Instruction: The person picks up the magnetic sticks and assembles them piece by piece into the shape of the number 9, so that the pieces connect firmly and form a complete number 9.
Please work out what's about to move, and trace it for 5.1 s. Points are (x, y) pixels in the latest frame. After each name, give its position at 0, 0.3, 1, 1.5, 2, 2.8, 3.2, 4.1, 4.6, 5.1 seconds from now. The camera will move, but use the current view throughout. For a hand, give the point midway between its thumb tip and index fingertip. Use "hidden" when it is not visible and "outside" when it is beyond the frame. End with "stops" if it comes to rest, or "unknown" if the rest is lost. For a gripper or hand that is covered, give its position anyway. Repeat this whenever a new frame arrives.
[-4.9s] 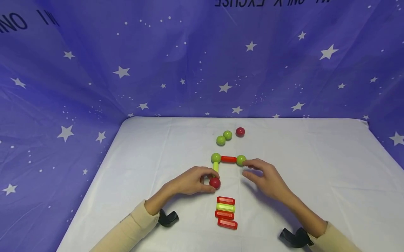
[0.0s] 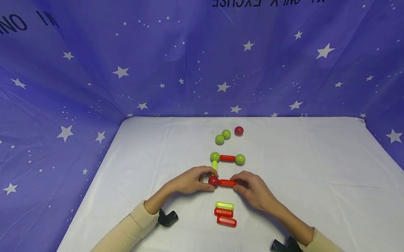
red magnetic ball: (239, 131) (239, 131) (239, 131) (239, 131) (239, 131) (238, 130) (239, 130) (242, 137) (241, 151) (244, 167)
right hand: (231, 186) (231, 186) (232, 184) (239, 151) (242, 131) (239, 130) (239, 130) (242, 137) (241, 152) (244, 168)

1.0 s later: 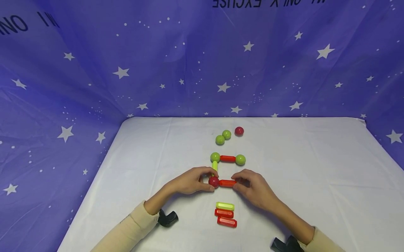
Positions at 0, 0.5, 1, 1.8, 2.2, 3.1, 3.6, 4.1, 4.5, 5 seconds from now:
red magnetic ball: (239, 132) (239, 132) (239, 132) (239, 131) (239, 131) (242, 138) (242, 151) (245, 167) (246, 176) (244, 181)
right hand: (232, 184) (239, 151) (242, 131) (239, 130) (240, 130) (242, 137) (242, 152) (244, 169) (246, 178) (242, 183)

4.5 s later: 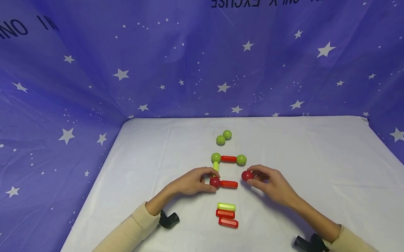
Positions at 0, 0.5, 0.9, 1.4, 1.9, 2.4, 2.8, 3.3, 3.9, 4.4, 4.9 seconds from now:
red magnetic ball: (247, 176) (245, 182) (244, 182) stops
right hand: (247, 178) (243, 184) (243, 185) (242, 187) (242, 188) (242, 188) (242, 187) (242, 186) (242, 189) (232, 204) (231, 208)

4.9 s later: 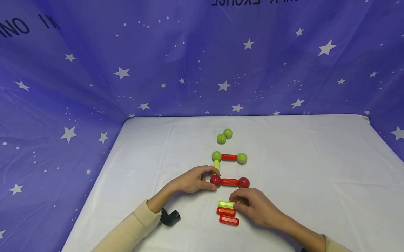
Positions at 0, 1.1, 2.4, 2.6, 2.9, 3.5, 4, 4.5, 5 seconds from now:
lime green magnetic stick: (227, 204) (249, 201) (250, 180) (248, 178) (247, 174) (247, 172) (246, 169) stops
right hand: (231, 206) (250, 204) (250, 183) (247, 179) (246, 175) (245, 173) (245, 170) stops

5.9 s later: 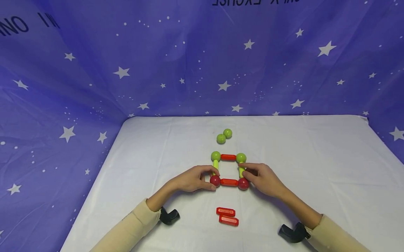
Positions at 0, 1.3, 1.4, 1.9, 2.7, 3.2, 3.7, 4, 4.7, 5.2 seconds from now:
red magnetic stick: (226, 211) (226, 211) (226, 211) (226, 211) (225, 212) (230, 212) (247, 213) (248, 213) (248, 199) (250, 197)
right hand: (240, 171) (241, 173) (242, 174) (236, 195) (228, 212) (232, 211) (247, 213) (244, 215) (245, 198) (248, 196)

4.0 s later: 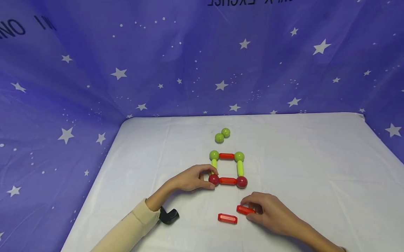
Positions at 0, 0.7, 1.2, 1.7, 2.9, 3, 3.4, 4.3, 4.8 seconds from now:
red magnetic stick: (246, 211) (246, 197) (248, 195) (248, 195) (242, 198) stops
right hand: (243, 213) (243, 196) (245, 194) (245, 194) (239, 200) (238, 200) (238, 200) (242, 198) (238, 161)

